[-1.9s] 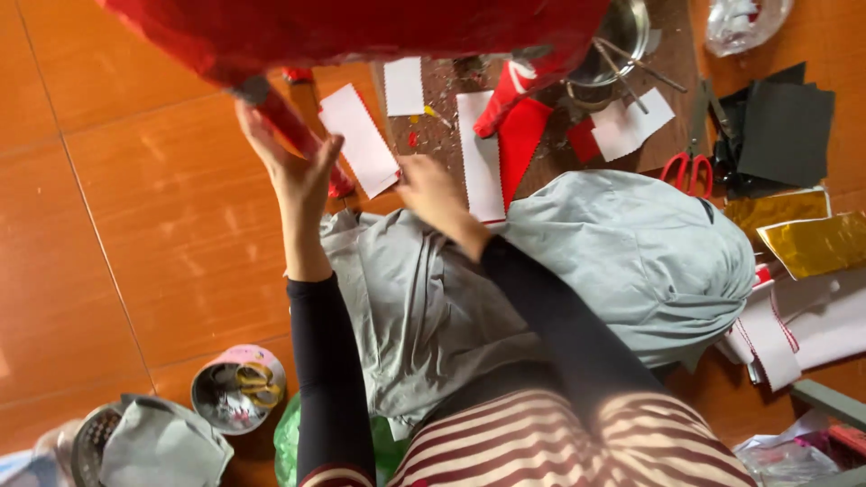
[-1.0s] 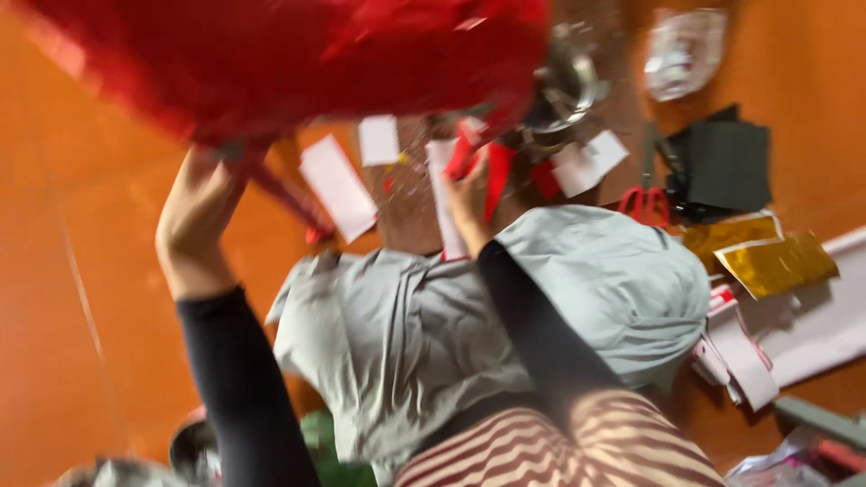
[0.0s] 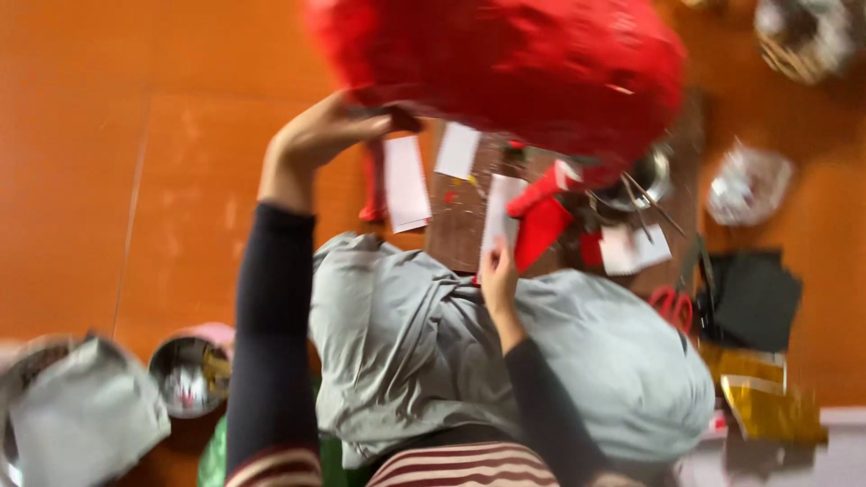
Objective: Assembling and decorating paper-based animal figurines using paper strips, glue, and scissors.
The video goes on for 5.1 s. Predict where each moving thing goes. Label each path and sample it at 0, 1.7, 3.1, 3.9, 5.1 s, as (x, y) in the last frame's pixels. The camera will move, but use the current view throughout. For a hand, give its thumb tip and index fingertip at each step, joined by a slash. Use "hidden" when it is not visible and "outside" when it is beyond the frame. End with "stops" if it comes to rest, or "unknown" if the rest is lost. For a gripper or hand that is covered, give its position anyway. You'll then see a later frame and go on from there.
red paper horse figurine: (501, 68) hidden (42, 191) stops
right hand: (488, 251)/(499, 237) (485, 281)/(490, 264) (481, 264)/(483, 256) (470, 345)/(462, 330) unknown

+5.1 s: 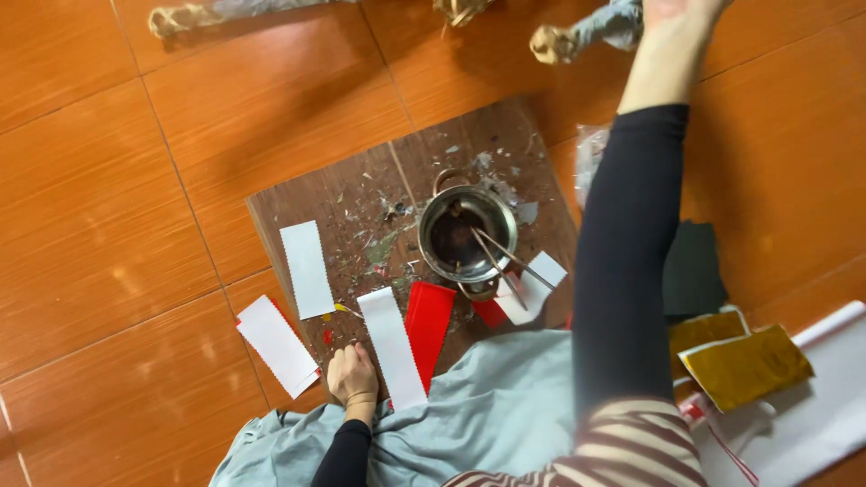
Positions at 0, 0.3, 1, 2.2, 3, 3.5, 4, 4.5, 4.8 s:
grey paper-covered bamboo horse frame: hidden hidden (484, 272) (360, 212) (352, 210) (337, 221) (395, 223) (331, 229) (337, 225)
left hand: (360, 341)/(357, 357) (362, 313)/(360, 325) (291, 337)/(275, 287) (245, 312)/(191, 301) (251, 313)/(220, 302) (261, 321)/(191, 313) (210, 325)/(152, 313) (348, 299)/(362, 292) (369, 315)/(367, 296)

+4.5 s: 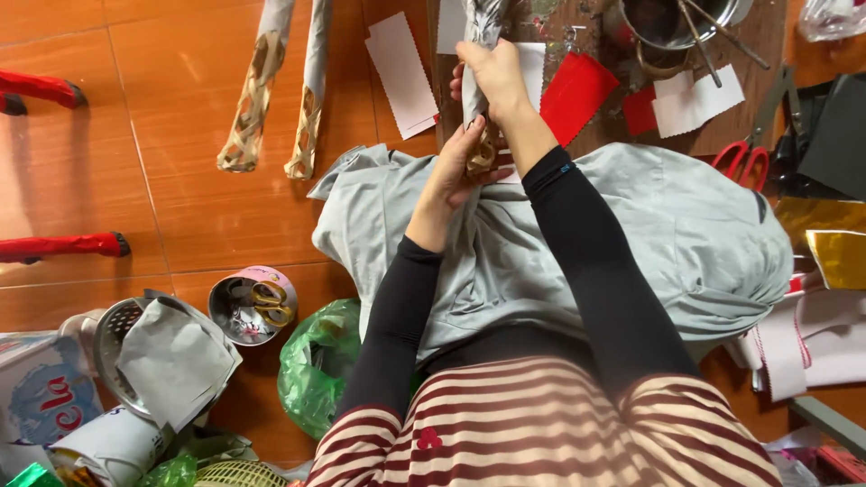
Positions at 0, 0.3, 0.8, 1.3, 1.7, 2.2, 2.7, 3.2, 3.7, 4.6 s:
grey paper-covered bamboo horse frame: (480, 27) (483, 28) (475, 19) outside outside (455, 0) outside outside outside outside
left hand: (482, 118)/(493, 118) (496, 145)/(493, 127) (465, 156)/(432, 109) (299, 91)/(270, 74) (223, 79)/(172, 63) (241, 143)/(213, 129) (255, 163)/(194, 139) (266, 170)/(234, 148) (237, 163)/(211, 149) (526, 264)/(523, 261)
right hand: (460, 44)/(460, 53) (462, 44)/(463, 62) (453, 52)/(459, 65) (450, 94)/(462, 72) (428, 70)/(441, 27) (412, 95)/(414, 76) (441, 109)/(446, 55) (425, 119)/(429, 89) (418, 116)/(427, 83) (575, 157)/(575, 157)

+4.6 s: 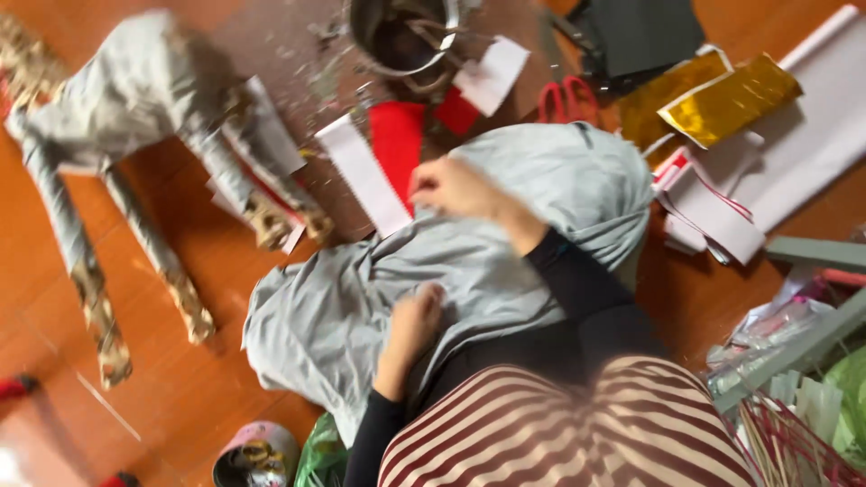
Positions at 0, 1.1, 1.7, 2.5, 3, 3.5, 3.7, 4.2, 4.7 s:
black paper sheet: (647, 32) (647, 32) (602, 29) (395, 256) (228, 233) (279, 197) (317, 230) (396, 271) (411, 249)
black paper sheet: hidden hidden (597, 31) (381, 218) (564, 114) (552, 139) stops
left hand: (436, 296)/(433, 293) (465, 284)/(457, 284) (434, 262)/(435, 255) (381, 298)/(372, 267) (262, 268)/(264, 253) (296, 236)/(300, 222) (327, 274)/(335, 260) (355, 319)/(351, 287) (430, 315)/(405, 276)
right hand: (414, 193)/(417, 191) (594, 51)/(603, 53) (560, 75)/(563, 71) (422, 217)/(412, 191) (599, 132)/(604, 122) (519, 166)/(520, 136) (430, 237)/(416, 218) (423, 285)/(413, 267) (426, 300)/(405, 275)

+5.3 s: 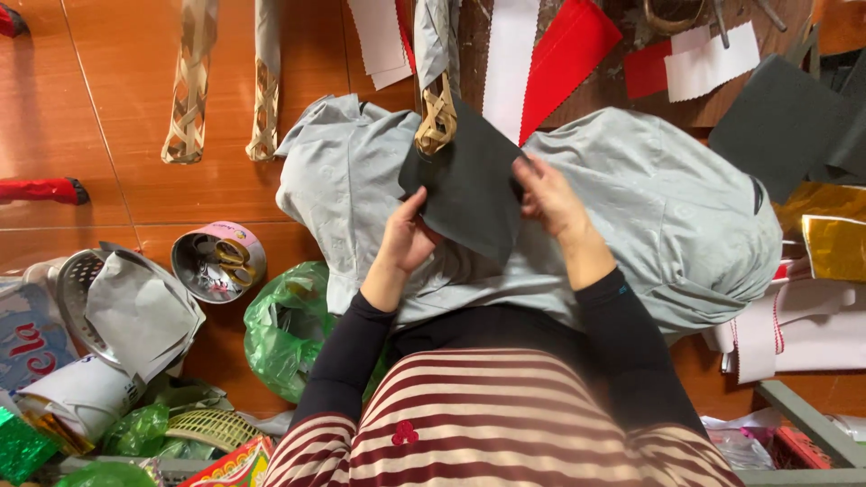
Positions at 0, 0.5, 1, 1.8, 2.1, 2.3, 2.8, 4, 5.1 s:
grey paper-covered bamboo horse frame: (436, 41) (436, 41) (436, 41) (436, 41) (436, 41) (436, 41) (436, 41) (423, 30) (421, 29)
black paper sheet: (465, 183) (490, 168) (484, 160) (475, 207) (460, 172) (452, 178) (414, 146) (438, 136) (425, 125)
left hand: (420, 189)/(444, 182) (429, 183)/(458, 186) (421, 181)/(444, 170) (431, 201)/(444, 188) (430, 198)/(415, 152) (431, 198)/(408, 149) (380, 148)/(415, 140) (437, 88)/(420, 60) (439, 92)/(426, 61)
right hand: (515, 169)/(525, 152) (482, 233)/(468, 219) (462, 231)/(453, 219) (503, 200)/(498, 186) (473, 155)/(467, 137) (466, 152)/(456, 129) (494, 190)/(481, 137) (434, 92)/(440, 85) (446, 110)/(450, 101)

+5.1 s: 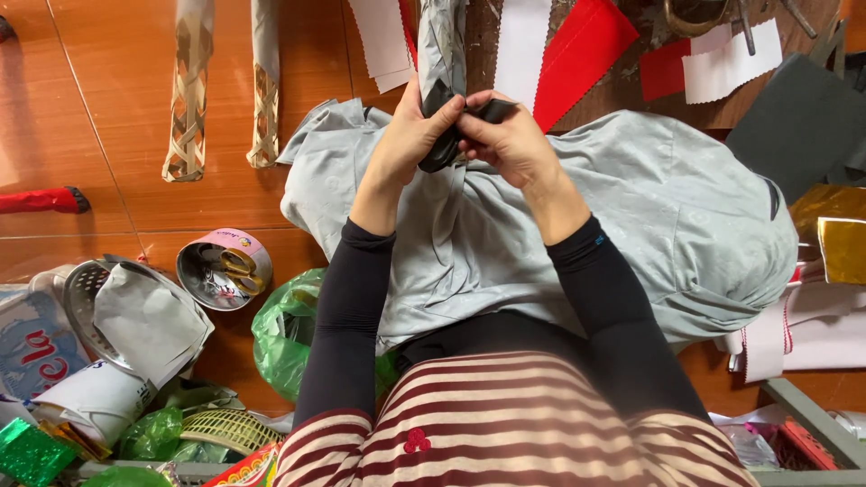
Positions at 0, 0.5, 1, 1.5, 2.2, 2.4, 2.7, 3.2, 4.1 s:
grey paper-covered bamboo horse frame: (441, 38) (453, 13) outside outside outside outside outside outside outside
black paper sheet: (444, 133) (447, 117) (450, 146) (457, 125) (456, 122) (462, 124) (463, 124) (436, 122) (455, 151)
long white and red paper strip: (823, 304) (823, 304) (823, 304) (823, 304) (823, 304) outside outside outside outside
left hand: (458, 99)/(445, 66) (461, 105)/(453, 78) (453, 103)/(464, 87) (472, 82)/(485, 78) (470, 82)/(480, 77) (469, 83)/(471, 100) (471, 84)/(473, 98) (446, 78)/(454, 77) (466, 122)/(425, 74)
right hand: (465, 117)/(469, 107) (465, 113)/(472, 92) (471, 124)/(470, 113) outside outside outside outside outside outside

